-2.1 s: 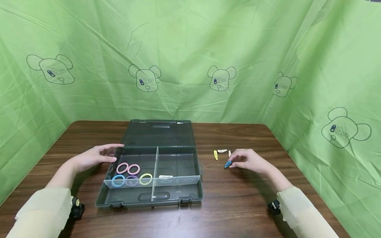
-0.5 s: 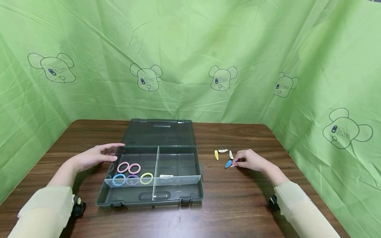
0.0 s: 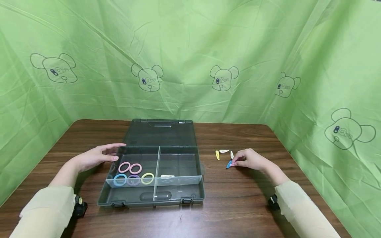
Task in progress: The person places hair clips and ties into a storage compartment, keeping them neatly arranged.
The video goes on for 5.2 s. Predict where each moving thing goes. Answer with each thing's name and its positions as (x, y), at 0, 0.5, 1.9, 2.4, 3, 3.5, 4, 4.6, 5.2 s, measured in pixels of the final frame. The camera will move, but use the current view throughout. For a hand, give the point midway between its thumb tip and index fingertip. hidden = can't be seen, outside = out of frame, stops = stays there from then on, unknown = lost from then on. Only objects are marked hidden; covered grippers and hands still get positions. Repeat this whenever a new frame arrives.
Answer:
pink hair clip: (233, 164) (227, 161) (198, 148) (184, 151) (172, 158) (170, 165) (168, 169) stops
right hand: (233, 165) (226, 162) (197, 148) (183, 151) (170, 159) (169, 166) (167, 170) (165, 172) (168, 169)

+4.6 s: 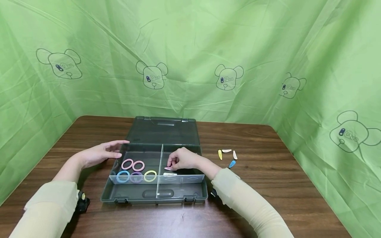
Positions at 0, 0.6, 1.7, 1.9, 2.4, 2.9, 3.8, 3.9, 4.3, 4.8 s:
right hand: (168, 170) (171, 167) (190, 157) (197, 155) (215, 153) (228, 157) (231, 165) stops

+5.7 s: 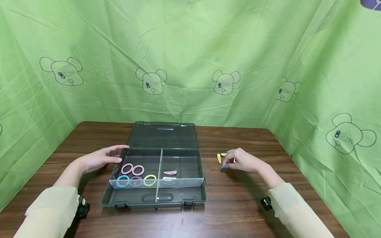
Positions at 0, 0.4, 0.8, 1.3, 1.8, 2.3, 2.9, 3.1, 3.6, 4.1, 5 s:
blue hair clip: (225, 167) (219, 160) (210, 153) (198, 149) (185, 150) (176, 157) (170, 162) (170, 164) stops
right hand: (225, 167) (219, 162) (210, 154) (198, 149) (184, 150) (175, 157) (169, 163) (169, 164) (168, 166) (168, 167) (174, 163)

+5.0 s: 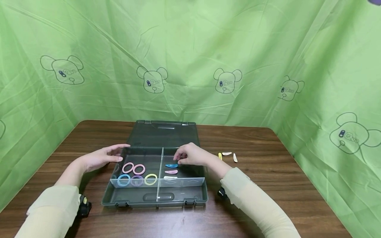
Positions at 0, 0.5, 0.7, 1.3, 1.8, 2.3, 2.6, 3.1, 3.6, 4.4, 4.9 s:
right hand: (175, 163) (183, 160) (187, 159) (207, 154) (222, 153) (227, 152) (227, 152) (225, 152) stops

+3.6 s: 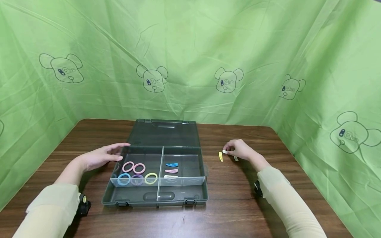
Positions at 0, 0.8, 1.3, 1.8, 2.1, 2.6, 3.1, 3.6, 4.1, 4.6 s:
white hair clip: (226, 152) (226, 152) (225, 152) (223, 150) (219, 149) (207, 151) (194, 160) (189, 167) (189, 171) (189, 174)
right hand: (224, 153) (225, 153) (224, 153) (221, 151) (217, 150) (205, 152) (192, 161) (186, 167) (185, 173) (185, 175)

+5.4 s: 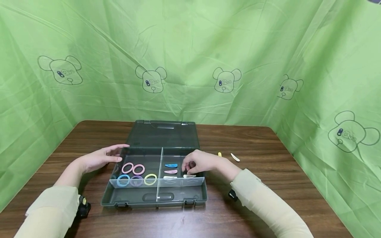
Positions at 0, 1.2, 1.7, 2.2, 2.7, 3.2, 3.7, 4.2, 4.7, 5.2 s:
right hand: (184, 174) (213, 158) (225, 155) (232, 154) (234, 156) (233, 156) (234, 157) (234, 157) (234, 157) (231, 155)

